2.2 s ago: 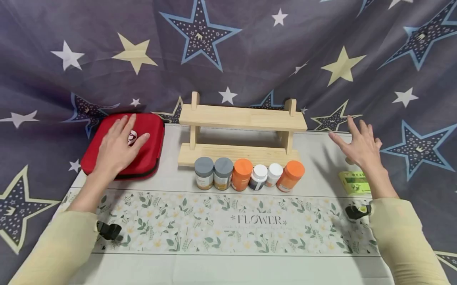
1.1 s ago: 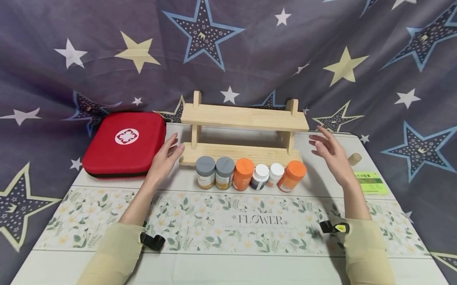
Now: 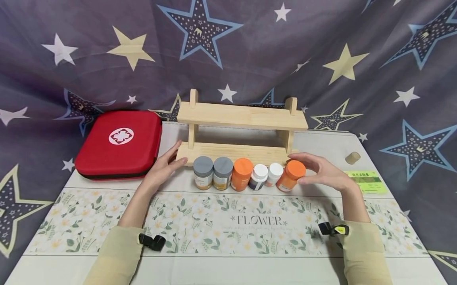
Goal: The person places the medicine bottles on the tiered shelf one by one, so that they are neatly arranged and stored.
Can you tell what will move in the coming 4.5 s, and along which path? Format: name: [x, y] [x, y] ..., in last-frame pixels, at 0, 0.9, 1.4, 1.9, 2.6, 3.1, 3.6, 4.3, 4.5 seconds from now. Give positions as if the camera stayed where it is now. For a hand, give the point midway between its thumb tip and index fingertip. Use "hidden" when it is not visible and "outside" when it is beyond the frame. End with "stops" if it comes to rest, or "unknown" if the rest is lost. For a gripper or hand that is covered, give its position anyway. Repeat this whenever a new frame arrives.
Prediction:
tall orange bottle with white label: [291, 176] [292, 174] [301, 166] [309, 153] [287, 117] [261, 103] [233, 95] [214, 95] [213, 96]
right hand: [288, 168] [289, 171] [298, 160] [306, 147] [285, 111] [256, 97] [228, 87] [208, 88] [207, 88]

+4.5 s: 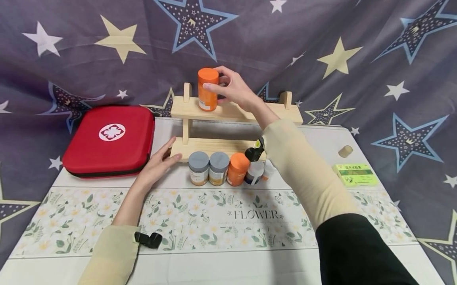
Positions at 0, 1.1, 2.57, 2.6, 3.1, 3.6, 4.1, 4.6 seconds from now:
small white bottle: [269, 169] [269, 169] [269, 169] [269, 169] [270, 169] [271, 169] [275, 167] [281, 157]
right hand: [202, 82] [243, 107] [267, 164] [267, 164] [264, 167] [264, 167] [269, 164] [276, 154]

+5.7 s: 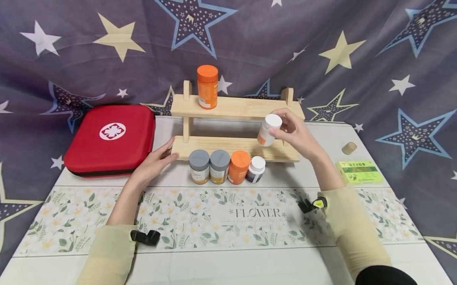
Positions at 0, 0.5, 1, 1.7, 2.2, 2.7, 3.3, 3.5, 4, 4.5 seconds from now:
small white bottle: [269, 130] [256, 98] [247, 87] [243, 95] stops
right hand: [265, 124] [252, 91] [241, 80] [237, 89] [236, 90] [236, 90] [242, 90] [251, 93] [272, 119] [258, 147]

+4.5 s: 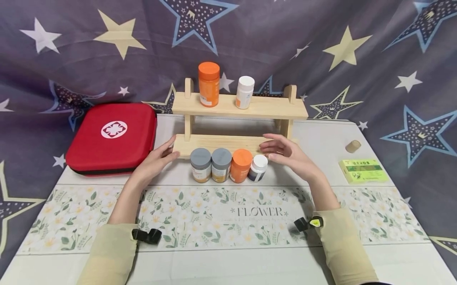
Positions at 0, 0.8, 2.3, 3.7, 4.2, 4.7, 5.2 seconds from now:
dark blue bottle with white cap: [258, 168] [258, 168] [273, 150] [285, 95] stops
right hand: [260, 145] [252, 164] [269, 144] [281, 87] [278, 87] stops

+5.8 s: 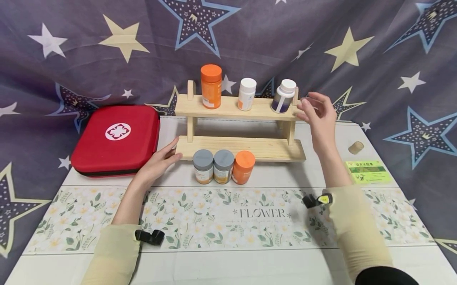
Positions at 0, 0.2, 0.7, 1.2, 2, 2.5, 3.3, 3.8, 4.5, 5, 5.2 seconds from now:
orange bottle with orange cap: [243, 167] [243, 167] [243, 167] [243, 167] [243, 167] [244, 167] [250, 160] [267, 145] [280, 138] stops
right hand: [299, 98] [299, 110] [281, 128] [253, 141] [236, 162] [237, 164] [245, 153] [263, 138] [275, 129] stops

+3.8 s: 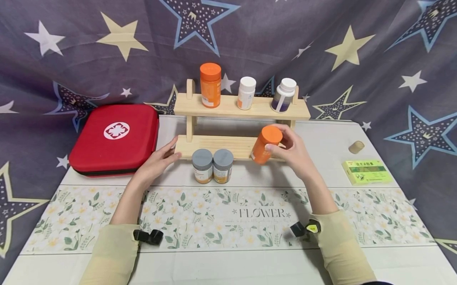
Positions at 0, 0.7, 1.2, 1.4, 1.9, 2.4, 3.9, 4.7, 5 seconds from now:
orange bottle with orange cap: [266, 145] [279, 138] stops
right hand: [262, 137] [275, 129] [276, 127] [277, 126] [276, 126] [280, 125] [225, 145] [215, 159] [215, 161]

